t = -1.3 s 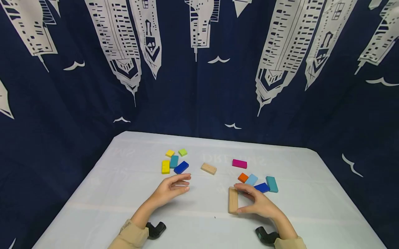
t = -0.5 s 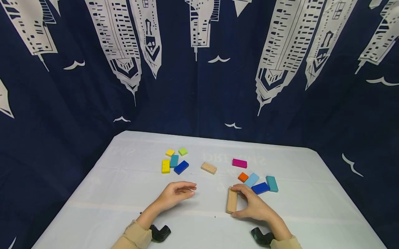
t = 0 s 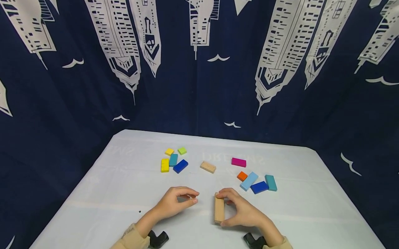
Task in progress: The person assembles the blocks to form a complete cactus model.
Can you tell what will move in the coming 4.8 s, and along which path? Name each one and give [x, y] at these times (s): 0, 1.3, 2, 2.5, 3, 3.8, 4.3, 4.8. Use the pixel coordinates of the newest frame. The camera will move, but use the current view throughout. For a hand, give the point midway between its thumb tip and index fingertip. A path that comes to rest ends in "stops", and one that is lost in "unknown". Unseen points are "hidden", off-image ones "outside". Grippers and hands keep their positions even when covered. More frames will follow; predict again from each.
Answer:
long natural wood block: [219, 209] [208, 225] stops
left hand: [202, 198] [206, 227] [207, 229] [206, 231] stops
right hand: [222, 209] [211, 228] [210, 226] [211, 228] [212, 229] [236, 183] [251, 175] [251, 180]

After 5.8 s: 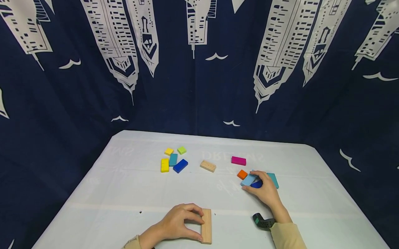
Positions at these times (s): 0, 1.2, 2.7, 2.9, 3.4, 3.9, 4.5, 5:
long light blue block: [249, 180] [226, 182] [211, 193] [210, 193] [207, 195] [207, 196] [206, 200] [206, 201]
right hand: [251, 179] [227, 185] [216, 193] [215, 193] [212, 195] [211, 196] [210, 200] [211, 203]

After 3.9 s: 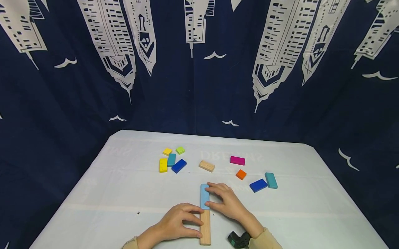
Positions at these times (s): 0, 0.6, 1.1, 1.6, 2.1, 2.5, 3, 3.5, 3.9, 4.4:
right hand: [209, 196] [209, 201] [209, 203] [210, 213] [208, 212] [207, 211] [207, 211] [208, 205] [226, 181] [247, 174]

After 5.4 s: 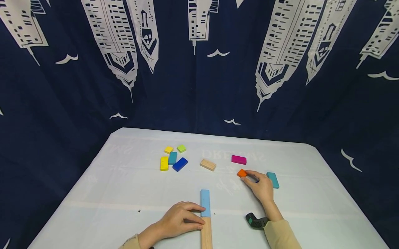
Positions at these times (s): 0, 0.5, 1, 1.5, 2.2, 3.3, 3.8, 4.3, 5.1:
small orange square block: [242, 174] [242, 170] [227, 170] [213, 175] [206, 181] [205, 185] stops
right hand: [249, 175] [249, 172] [233, 171] [219, 176] [212, 182] [211, 185] stops

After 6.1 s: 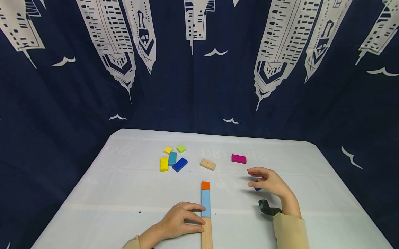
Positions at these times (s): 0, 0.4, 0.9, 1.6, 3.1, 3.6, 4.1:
dark blue block: [258, 187] [258, 187] [261, 184] [259, 182] [221, 195] stops
right hand: [252, 177] [263, 177] [267, 180] [265, 182] [226, 195] stops

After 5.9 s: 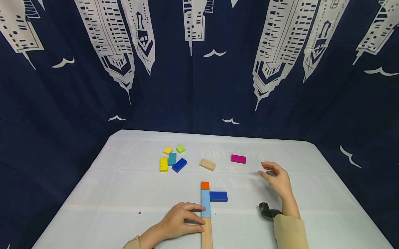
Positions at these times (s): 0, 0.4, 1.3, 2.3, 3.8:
teal block: [271, 173] [271, 173] [270, 178] [259, 174] [230, 180]
right hand: [264, 167] [271, 168] [272, 175] [260, 172] [230, 179]

